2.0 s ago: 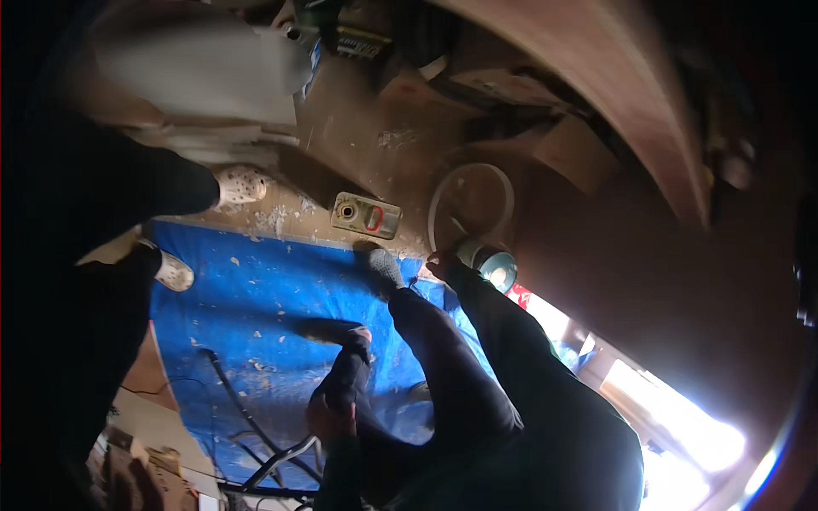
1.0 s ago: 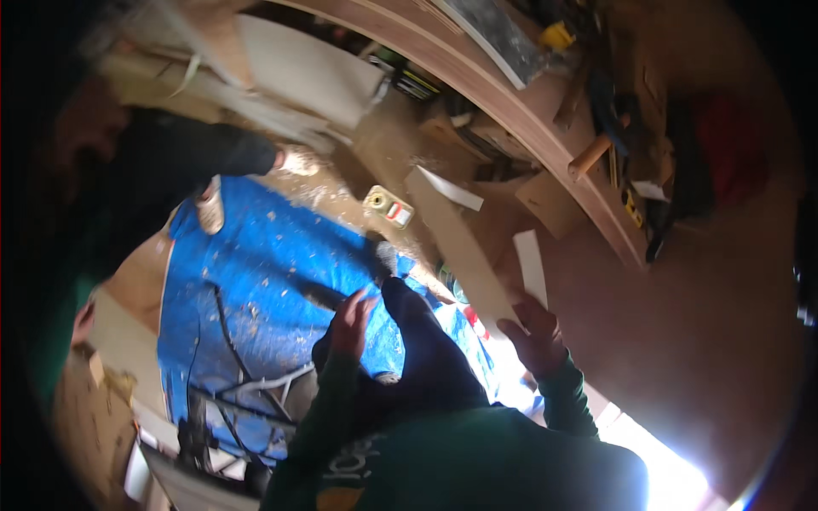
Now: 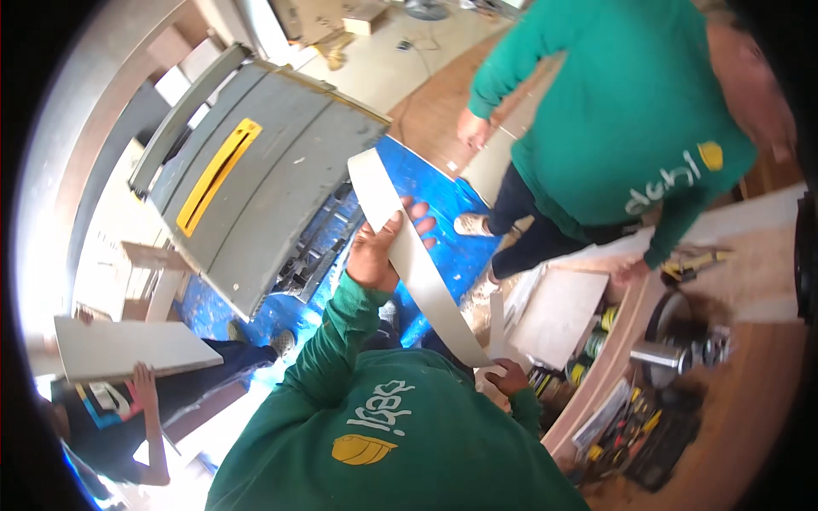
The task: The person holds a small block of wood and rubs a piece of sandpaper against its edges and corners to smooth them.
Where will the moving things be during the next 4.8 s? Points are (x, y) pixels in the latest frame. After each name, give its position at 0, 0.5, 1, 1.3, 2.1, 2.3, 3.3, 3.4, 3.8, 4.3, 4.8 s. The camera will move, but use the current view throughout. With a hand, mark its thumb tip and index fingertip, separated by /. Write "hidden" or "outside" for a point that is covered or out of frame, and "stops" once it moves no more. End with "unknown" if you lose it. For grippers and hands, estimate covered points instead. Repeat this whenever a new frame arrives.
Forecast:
wide curled white edge-banding strip: (426, 284) (397, 255) (356, 324) (338, 372) (363, 437) (398, 417) (446, 492) (448, 492) (445, 500) (431, 506) (385, 433)
left hand: (394, 213)/(408, 203) (370, 229)/(366, 212) (270, 339)/(266, 317) (275, 379)/(271, 362) (341, 415)/(338, 407) (406, 415)/(399, 412) (477, 493)/(480, 494) (476, 497)/(481, 498) (450, 506)/(453, 508) (434, 508)/(431, 504) (383, 488)/(377, 479)
right hand: (485, 377)/(491, 364) (473, 291)/(469, 281) (490, 290)/(486, 279) (450, 315)/(443, 307) (370, 337)/(366, 333) (368, 326)/(361, 322) (377, 400)/(367, 388) (376, 395)/(367, 384) (386, 400)/(372, 385) (386, 409)/(374, 396) (390, 383)/(390, 357)

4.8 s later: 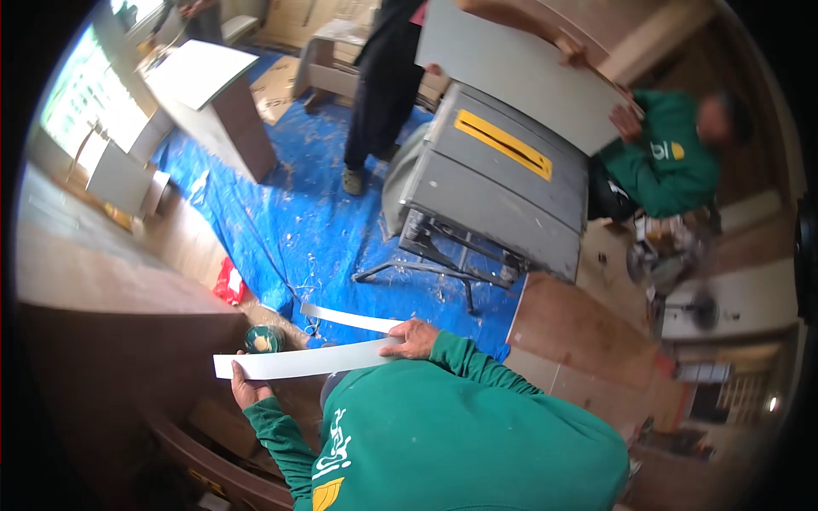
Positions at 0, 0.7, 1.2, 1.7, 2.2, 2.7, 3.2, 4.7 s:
wide curled white edge-banding strip: (320, 360) (411, 321) (402, 307) (359, 274) (375, 264) (389, 279) (434, 312) (480, 339)
left hand: (230, 363)/(236, 354) (326, 268)/(326, 267) (340, 264)/(335, 262) (282, 225)/(275, 217) (306, 192)/(301, 176) (317, 202)/(313, 191) (347, 231)/(347, 222) (418, 275)/(416, 261)
right hand: (381, 355)/(398, 346) (472, 352)/(487, 355) (470, 352)/(493, 355) (446, 327)/(463, 329) (457, 340)/(471, 347) (468, 348)/(477, 359) (500, 362)/(503, 369) (535, 379)/(538, 382)

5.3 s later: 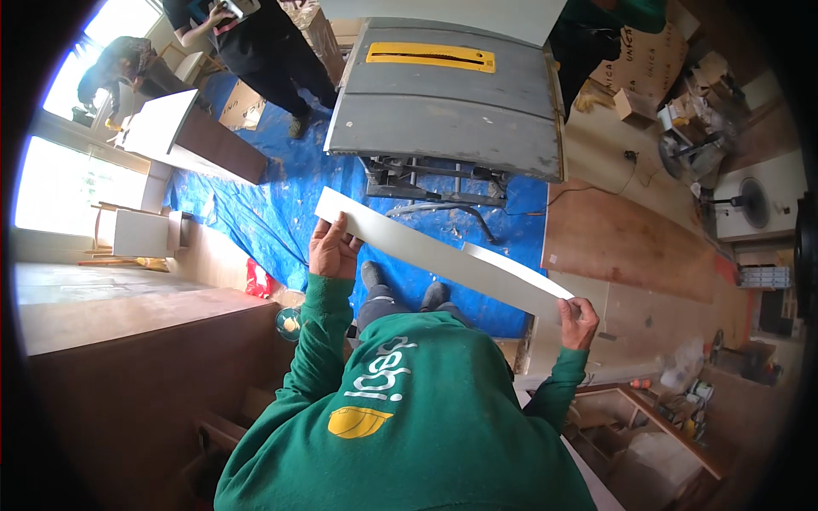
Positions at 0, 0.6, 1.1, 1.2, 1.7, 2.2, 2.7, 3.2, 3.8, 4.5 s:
wide curled white edge-banding strip: (447, 261) (447, 265) (435, 265) (435, 269) (430, 267) (427, 268) (429, 272) stops
left hand: (338, 218)/(339, 207) (342, 228)/(343, 217) (342, 229)/(342, 219) (346, 231)/(346, 221) (358, 232)/(356, 222) (356, 236)/(356, 227) (359, 237)/(359, 227) (361, 237)/(361, 228) stops
right hand: (559, 301)/(569, 305) (552, 301)/(557, 309) (513, 318)/(522, 313) (506, 321)/(518, 311) (482, 335)/(499, 310) stops

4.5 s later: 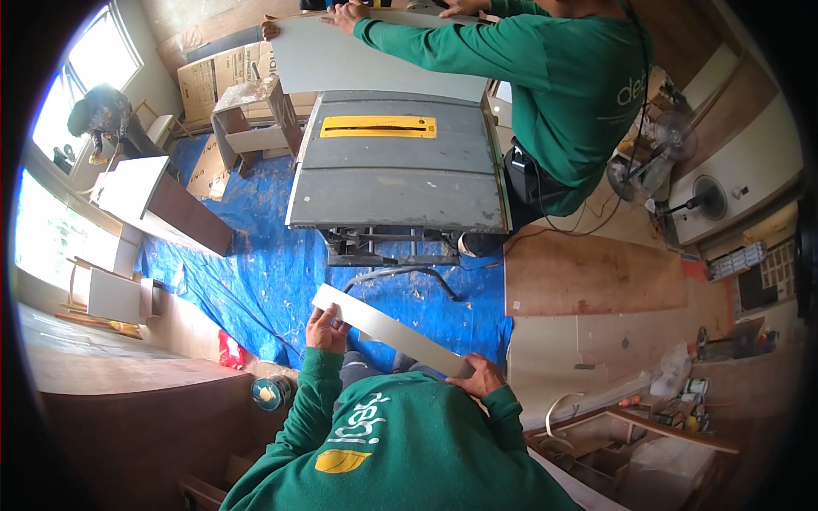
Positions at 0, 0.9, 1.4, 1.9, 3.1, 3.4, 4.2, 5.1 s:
wide curled white edge-banding strip: (396, 335) (428, 327) (441, 334) (484, 368) (643, 374) (658, 363) (680, 393) (575, 387)
left hand: (330, 307)/(329, 298) (363, 267)/(370, 259) (390, 252)/(399, 252) (474, 260)/(480, 265) (657, 373)/(650, 376) (662, 367)/(653, 371) (691, 377)/(685, 379) (602, 350)/(598, 350)
right hand: (449, 381)/(459, 359) (474, 383)/(491, 364) (477, 408)/(498, 392) (484, 452)/(504, 450) (626, 384)/(631, 392) (646, 375)/(649, 385) (600, 425)/(596, 431) (551, 454)/(546, 455)

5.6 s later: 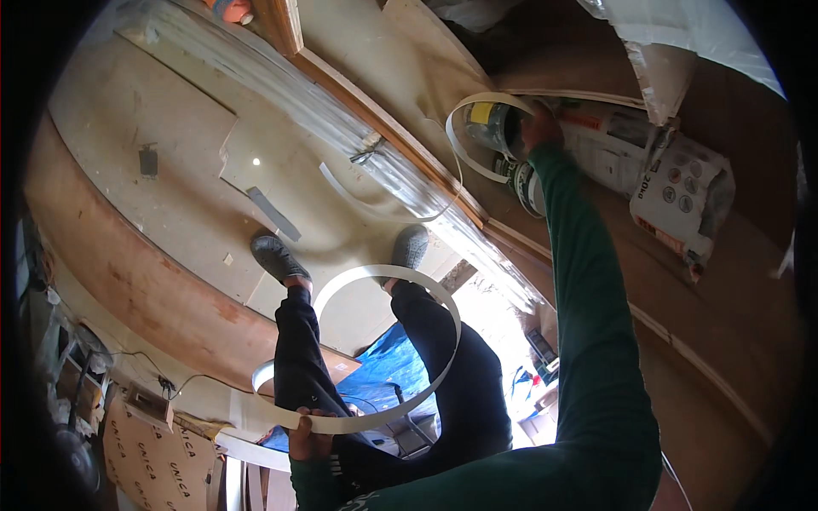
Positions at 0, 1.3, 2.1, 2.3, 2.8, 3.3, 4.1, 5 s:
wide curled white edge-banding strip: (403, 406) outside outside outside hidden hidden hidden hidden
small coil of cream edge banding: (492, 135) (511, 134) (511, 134) (511, 134) (511, 134) hidden hidden hidden
left hand: (304, 419)/(303, 410) outside unknown
right hand: (524, 120)/(533, 101) (478, 509)/(463, 481) outside/(474, 461) outside/(420, 440) unknown

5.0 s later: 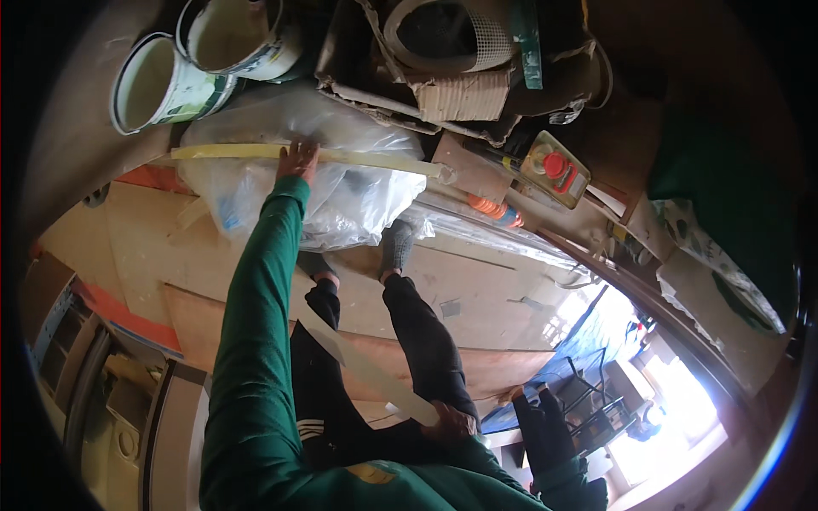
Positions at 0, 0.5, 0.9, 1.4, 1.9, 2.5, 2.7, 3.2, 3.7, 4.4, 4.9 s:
wide curled white edge-banding strip: (368, 370) (378, 369) (412, 386) (457, 401) (475, 397) (481, 392) (481, 393) (511, 417) (640, 503) (750, 357) (781, 232)
narrow straight white laminate strip: (313, 155) (335, 184) (126, 461) hidden hidden hidden hidden hidden hidden hidden outside
left hand: (311, 159)/(314, 145) (291, 193)/(295, 182) unknown
right hand: (428, 422)/(436, 404) (425, 415)/(433, 396) (456, 423)/(467, 396) (484, 437)/(502, 408) (489, 431)/(509, 403) (493, 427)/(512, 396) (495, 428)/(515, 396) (522, 446)/(541, 415) outside/(655, 491) unknown

